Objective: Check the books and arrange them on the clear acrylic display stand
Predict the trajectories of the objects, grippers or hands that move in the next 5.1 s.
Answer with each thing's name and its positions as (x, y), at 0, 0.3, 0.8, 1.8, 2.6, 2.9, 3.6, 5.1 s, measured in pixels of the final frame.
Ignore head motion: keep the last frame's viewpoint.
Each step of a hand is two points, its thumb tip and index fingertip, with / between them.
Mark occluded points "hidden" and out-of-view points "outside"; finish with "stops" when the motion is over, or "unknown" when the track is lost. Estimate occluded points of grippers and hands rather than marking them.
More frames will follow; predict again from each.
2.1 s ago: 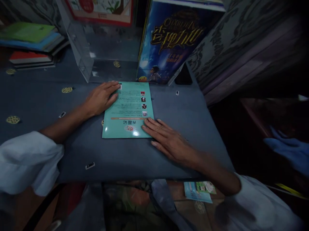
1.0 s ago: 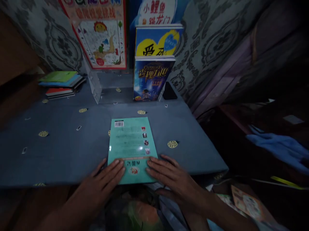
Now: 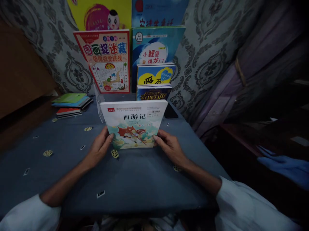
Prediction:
teal Journey to the West book: (134, 126) (133, 140) (133, 144) (132, 141) stops
left hand: (115, 133)/(118, 125) (118, 138)/(114, 128) (118, 142)/(119, 135) (121, 129)/(122, 125) (121, 127)/(122, 123) (120, 127)/(122, 123) (124, 127)/(127, 124) (119, 126)/(124, 124)
right hand: (152, 136)/(147, 136) (150, 144)/(148, 138) (150, 146)/(144, 140) (138, 135)/(134, 131) (144, 127)/(139, 123) (144, 127)/(139, 123) (144, 127)/(140, 123) (132, 131)/(128, 129)

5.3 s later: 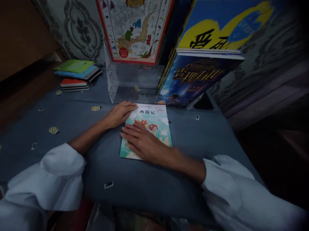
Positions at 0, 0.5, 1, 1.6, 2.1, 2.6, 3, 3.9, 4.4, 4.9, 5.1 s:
left hand: (131, 111)/(139, 109) (131, 112)/(138, 109) (137, 116)/(142, 112) (151, 115)/(156, 109) (135, 113)/(138, 106) (135, 113)/(139, 108) (136, 113)/(139, 107) (135, 113)/(138, 107) (136, 115)/(143, 109) (158, 114)/(165, 111) (158, 114)/(164, 111)
right hand: (125, 143)/(117, 137) (142, 161)/(135, 142) (154, 150)/(146, 136) (154, 149)/(147, 136) (157, 114)/(153, 110) unknown

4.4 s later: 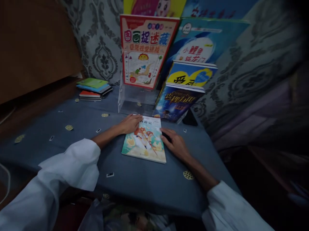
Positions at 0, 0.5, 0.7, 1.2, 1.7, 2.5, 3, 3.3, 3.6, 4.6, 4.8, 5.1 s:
teal Journey to the West book: (145, 136) (144, 135) (144, 136) (144, 135) (145, 135) (146, 135) (145, 136) (144, 136) (144, 137) (133, 141) stops
left hand: (138, 123)/(143, 119) (155, 124)/(161, 123) (155, 124)/(160, 123) (156, 131)/(161, 127) (156, 168)/(165, 162) (146, 159)/(155, 154) (133, 154)/(141, 143) (132, 131)/(132, 124) (132, 129)/(133, 122) (136, 123)/(141, 120) (147, 130)/(151, 126) (158, 143)/(160, 132)
right hand: (161, 136)/(157, 130) (161, 136)/(156, 129) (161, 136)/(157, 130) (167, 136)/(161, 128) (164, 136)/(158, 129) (157, 144)/(156, 133) (147, 159)/(143, 142) (154, 136)/(154, 128) (154, 135)/(154, 127) (157, 138)/(154, 134) (157, 137)/(154, 130) (162, 136)/(158, 126)

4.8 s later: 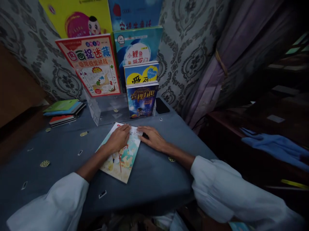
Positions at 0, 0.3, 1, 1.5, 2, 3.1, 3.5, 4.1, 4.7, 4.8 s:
teal Journey to the West book: (119, 149) (119, 149) (119, 138) (119, 134) (120, 133) (118, 134) (120, 136) (122, 144) (124, 141) (125, 142)
left hand: (128, 134)/(131, 128) (141, 142)/(140, 131) (129, 151)/(144, 142) (138, 144)/(142, 133) (142, 138)/(139, 121) (109, 129)/(109, 125) (108, 129)/(108, 125) (109, 140)/(108, 134) (113, 149)/(111, 140) (113, 148)/(112, 140)
right hand: (138, 136)/(135, 131) (142, 134)/(137, 126) (143, 135)/(137, 133) (144, 133)/(138, 131) (144, 133)/(137, 131) (139, 145)/(137, 138) (140, 145)/(137, 138) (148, 139)/(144, 136) (136, 130)/(133, 126) (136, 130)/(132, 125)

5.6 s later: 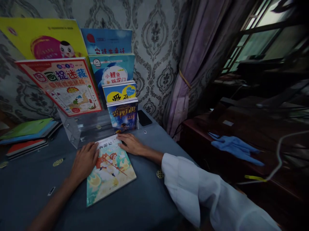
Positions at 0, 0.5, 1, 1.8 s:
left hand: (97, 149)/(98, 144) (117, 153)/(119, 145) (127, 186)/(136, 174) (127, 184)/(130, 170)
right hand: (118, 145)/(115, 138) (120, 141)/(115, 136) (119, 145)/(116, 138) (128, 162)/(121, 156)

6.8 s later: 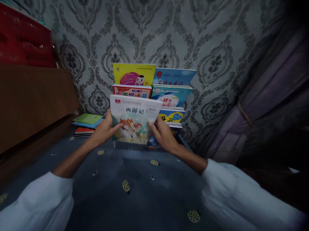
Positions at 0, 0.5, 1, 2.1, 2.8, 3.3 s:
teal Journey to the West book: (134, 121) (135, 100) (133, 101) (133, 100) (132, 102) (132, 106)
left hand: (124, 123)/(117, 112) (126, 102)/(113, 88) (125, 102)/(113, 90) (122, 104)/(114, 94) (120, 108)/(117, 102) (119, 102)/(119, 100)
right hand: (148, 122)/(146, 119) (149, 101)/(147, 94) (146, 100)/(145, 96) (148, 91)/(147, 76) (145, 88)/(141, 80) (149, 99)/(142, 89)

